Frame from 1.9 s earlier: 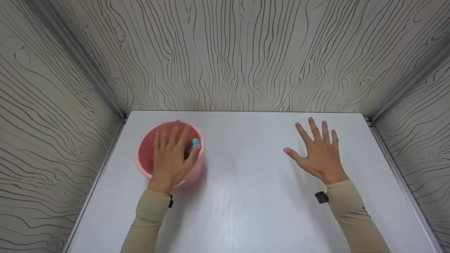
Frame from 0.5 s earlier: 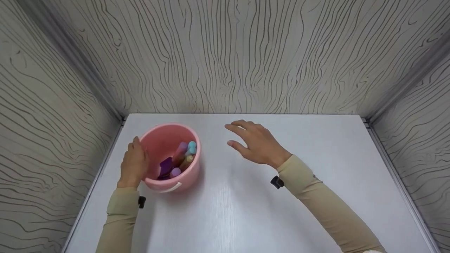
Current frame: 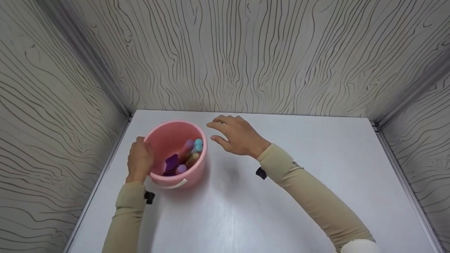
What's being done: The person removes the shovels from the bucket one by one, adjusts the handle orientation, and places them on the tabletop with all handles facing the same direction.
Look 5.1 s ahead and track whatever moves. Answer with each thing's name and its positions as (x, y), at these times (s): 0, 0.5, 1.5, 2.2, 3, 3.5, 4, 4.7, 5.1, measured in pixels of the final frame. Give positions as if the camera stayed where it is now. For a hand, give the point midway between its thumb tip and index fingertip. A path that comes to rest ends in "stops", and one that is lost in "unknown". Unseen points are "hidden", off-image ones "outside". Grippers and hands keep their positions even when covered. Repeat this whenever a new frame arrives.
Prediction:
purple toy shovel with pink handle: (179, 157) (179, 157) (173, 160) (172, 161) (171, 159) (172, 157) (173, 153) (178, 142) (179, 140)
right hand: (214, 138) (195, 145) (184, 159) (185, 160) (184, 154) (183, 153) (184, 150) (190, 147) (191, 146)

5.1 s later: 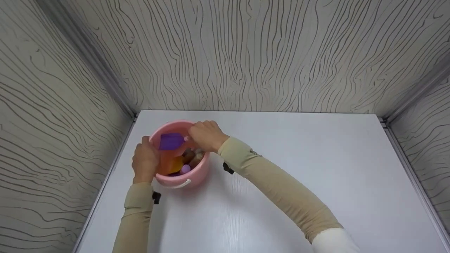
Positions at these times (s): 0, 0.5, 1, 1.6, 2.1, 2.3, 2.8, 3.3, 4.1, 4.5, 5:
purple toy shovel with pink handle: (183, 140) (187, 132) (195, 134) (207, 139) (216, 141) (219, 142) (224, 144) (230, 148) (233, 156) stops
right hand: (195, 146) (197, 140) (206, 146) (218, 151) (226, 154) (229, 155) (233, 158) (238, 162) (240, 168) stops

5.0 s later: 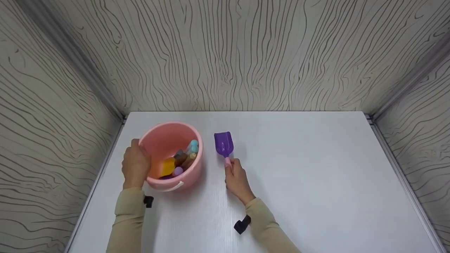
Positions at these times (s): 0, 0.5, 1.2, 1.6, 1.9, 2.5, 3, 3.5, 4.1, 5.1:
purple toy shovel with pink handle: (226, 157) (224, 160) (224, 163) (224, 164) (223, 165) (223, 165) (223, 164) (223, 165) (223, 166) (220, 160)
right hand: (231, 170) (227, 171) (226, 174) (226, 175) (225, 175) (226, 176) (226, 181) (227, 185) (227, 186) (219, 144)

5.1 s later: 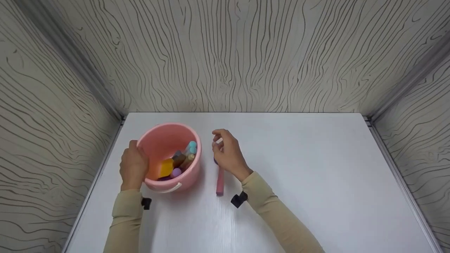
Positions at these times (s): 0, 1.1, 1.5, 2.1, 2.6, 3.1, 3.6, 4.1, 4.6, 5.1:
yellow toy shovel with wooden handle: (173, 162) (173, 162) (173, 162) (168, 167) (168, 166) (167, 167) (166, 167) (167, 165) (168, 162) (165, 157)
right hand: (217, 145) (179, 162) (173, 171) (174, 171) (176, 167) (181, 167) (180, 162) (181, 162) (183, 160) (181, 158)

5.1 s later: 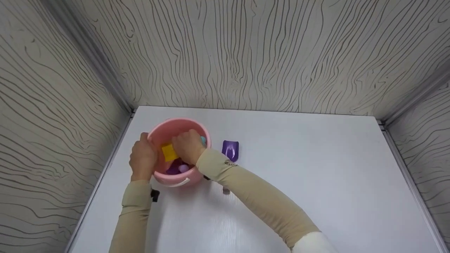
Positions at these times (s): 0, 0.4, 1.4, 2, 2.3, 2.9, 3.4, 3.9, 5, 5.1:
yellow toy shovel with wooden handle: (174, 152) (176, 151) (195, 140) (210, 142) (214, 146) (222, 150) (232, 155) (239, 160) (249, 163) (250, 163)
right hand: (190, 153) (192, 153) (202, 147) (216, 151) (218, 156) (227, 161) (235, 163) (243, 169) (254, 171) (254, 172)

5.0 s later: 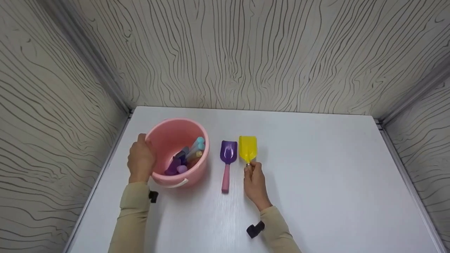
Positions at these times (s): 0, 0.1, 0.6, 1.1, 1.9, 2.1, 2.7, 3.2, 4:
right hand: (252, 171) (253, 172) (251, 175) (251, 174) (248, 177) (248, 178) (248, 171) (237, 149) (213, 135)

